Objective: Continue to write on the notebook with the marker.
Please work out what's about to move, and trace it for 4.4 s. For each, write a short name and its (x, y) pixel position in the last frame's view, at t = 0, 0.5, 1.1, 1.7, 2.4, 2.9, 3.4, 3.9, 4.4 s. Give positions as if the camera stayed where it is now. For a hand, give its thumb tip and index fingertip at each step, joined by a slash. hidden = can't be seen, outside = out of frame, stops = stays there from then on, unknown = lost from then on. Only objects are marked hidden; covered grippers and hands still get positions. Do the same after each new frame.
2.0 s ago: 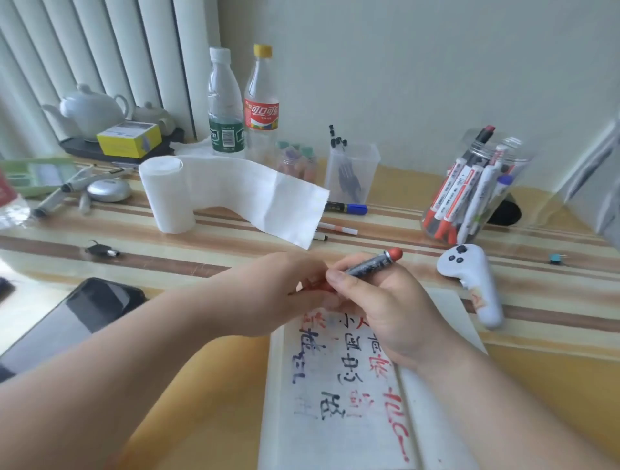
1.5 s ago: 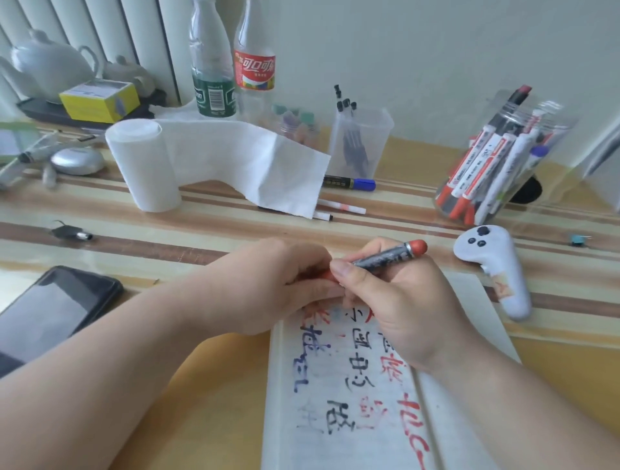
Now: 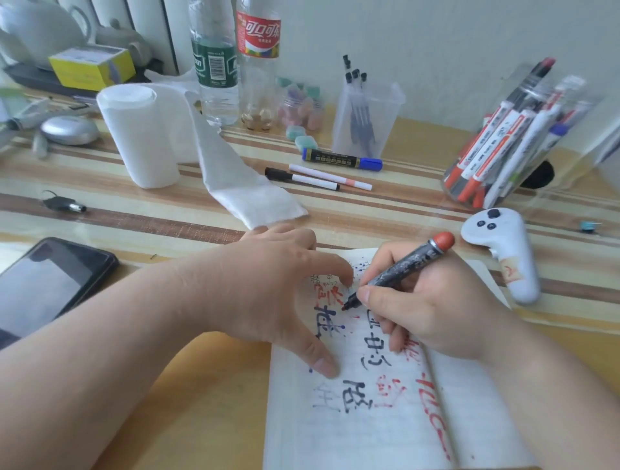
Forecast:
red-capped marker: (399, 271) (400, 278) (400, 286) (406, 285) (410, 274) (434, 260) (381, 262) (368, 261) (335, 243)
left hand: (346, 378)/(360, 277) (354, 383)/(366, 279) (353, 383)/(365, 280) (353, 386)/(363, 281) (353, 387)/(374, 266) (348, 392)/(401, 209) (362, 269)/(353, 254) (345, 268)/(336, 259) (329, 252)/(324, 236)
right hand: (361, 289)/(368, 292) (358, 292)/(371, 299) (362, 311)/(366, 308) (367, 310)/(375, 310) (380, 301)/(386, 303) (388, 267)/(396, 261) (396, 261)/(398, 254) (378, 262)/(379, 265) (358, 273)/(355, 252)

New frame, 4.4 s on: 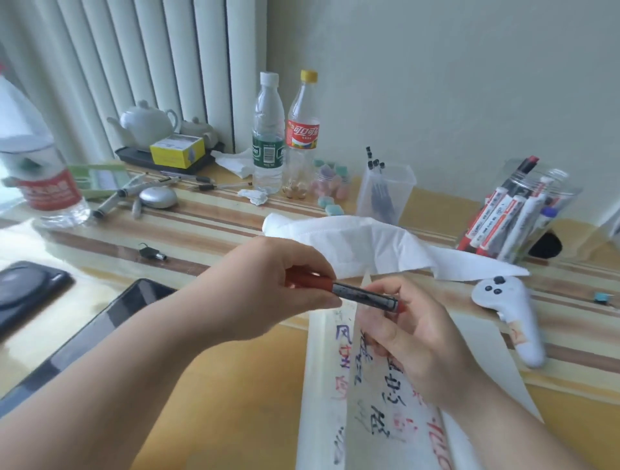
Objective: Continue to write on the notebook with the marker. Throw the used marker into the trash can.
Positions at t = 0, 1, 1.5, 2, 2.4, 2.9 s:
red-capped marker: (344, 292) outside hidden hidden hidden hidden
open lined notebook: (417, 402) (417, 402) (417, 402) (417, 402) (420, 391) (417, 421)
right hand: (361, 316)/(361, 299) outside unknown

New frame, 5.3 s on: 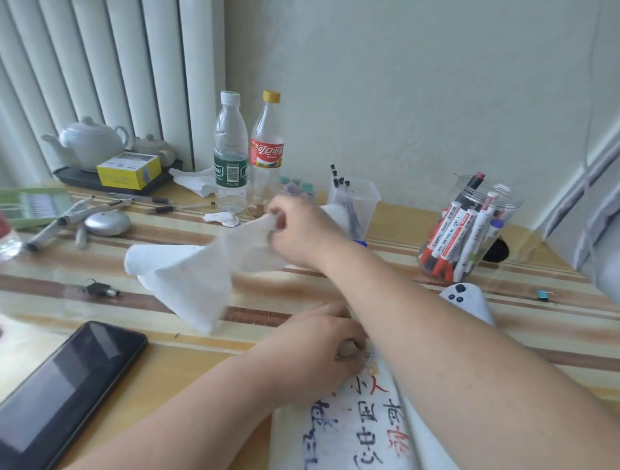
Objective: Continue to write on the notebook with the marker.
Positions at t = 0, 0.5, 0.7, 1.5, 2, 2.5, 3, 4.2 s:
thin white marker with black cap: hidden hidden hidden (340, 215) (349, 294) (352, 311) (347, 311) (337, 333)
white toilet paper roll: (165, 264) (168, 261) (167, 263) (169, 267) (169, 267) (178, 268) (265, 251) (207, 273)
left hand: (367, 358)/(372, 339) (366, 361)/(359, 306) (363, 358)/(340, 289) (358, 365)/(294, 288) (353, 359)/(316, 285) (301, 256)/(296, 270) (306, 232)/(301, 210) (313, 314)/(307, 319)
right hand: (274, 232)/(266, 214) (315, 265)/(317, 264) (322, 272)/(318, 271) (341, 231)/(345, 229) (341, 291)/(335, 301) (340, 309)/(340, 323) (337, 308)/(336, 324) (329, 334)/(330, 315)

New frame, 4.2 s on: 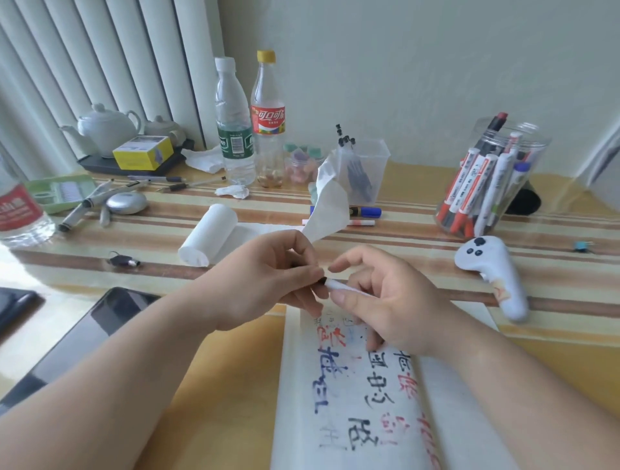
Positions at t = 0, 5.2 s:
thin white marker with black cap: (341, 288) (377, 315)
left hand: (316, 271)/(310, 276) (336, 416)/(372, 266)
right hand: (333, 289)/(333, 271) (363, 322)/(368, 329)

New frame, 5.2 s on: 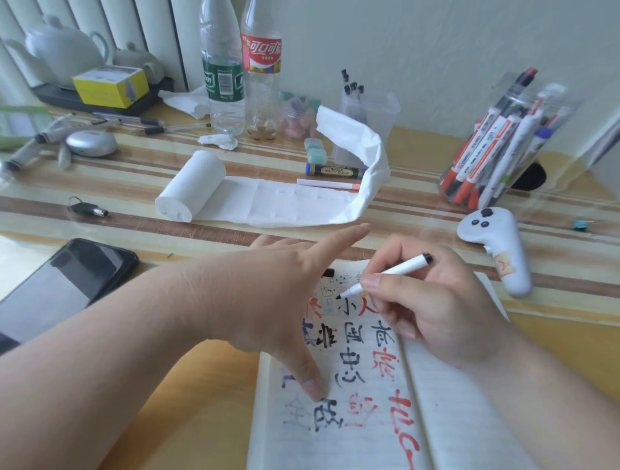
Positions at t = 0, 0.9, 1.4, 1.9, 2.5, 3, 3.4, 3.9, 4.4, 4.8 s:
thin white marker with black cap: (386, 275) (394, 264) (382, 270) (369, 249) (562, 64) (545, 61) (542, 82) stops
black and gold marker with blue ends: (335, 172) (335, 172) (335, 172) (335, 172) (335, 172) (335, 172) (335, 172) (343, 163) (420, 122) (415, 232)
blue marker cap: hidden (375, 166) (375, 166) (375, 166) (375, 166) (375, 166) (375, 166) (382, 160) (389, 153) (342, 250)
left hand: (330, 378)/(381, 222) (347, 381)/(379, 228) unknown
right hand: (367, 282)/(372, 290) (386, 263)/(392, 262) (364, 272)/(366, 271) (357, 259)/(366, 249) (577, 51)/outside (571, 37)/(569, 25) (581, 21)/(597, 5) (377, 166)/(352, 160) (389, 143)/(393, 148) (357, 237)/(360, 244)

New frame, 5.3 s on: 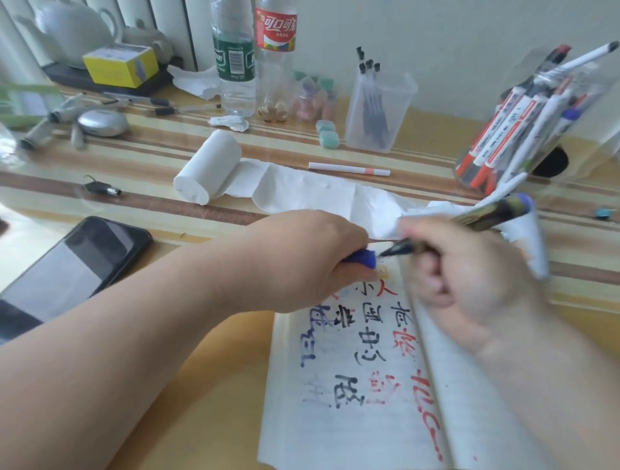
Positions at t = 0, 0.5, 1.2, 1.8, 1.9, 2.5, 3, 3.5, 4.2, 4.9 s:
black and gold marker with blue ends: (460, 224) (398, 302) (374, 307) (376, 309) (376, 306) (378, 298) (382, 294) (383, 295) (460, 234) (444, 248)
blue marker cap: (360, 258) (353, 241) (327, 262) (325, 262) (325, 262) (320, 258) (322, 258) (322, 258) (346, 250) (357, 259)
left hand: (379, 258)/(341, 266) (348, 243)/(382, 236) (346, 317)/(353, 287) (347, 317)/(351, 285) (345, 316)/(352, 285) (343, 298)/(350, 282) (344, 298)/(351, 283) (344, 299)/(353, 283) (355, 264)/(354, 249) (377, 271)/(372, 270)
right hand: (403, 220)/(431, 242) (342, 321)/(337, 319) (330, 335)/(338, 329) (335, 338)/(343, 332) (334, 332)/(341, 329) (335, 320)/(349, 318) (343, 320)/(355, 318) (341, 325)/(355, 324) (409, 241)/(415, 241) (415, 256)/(396, 239)

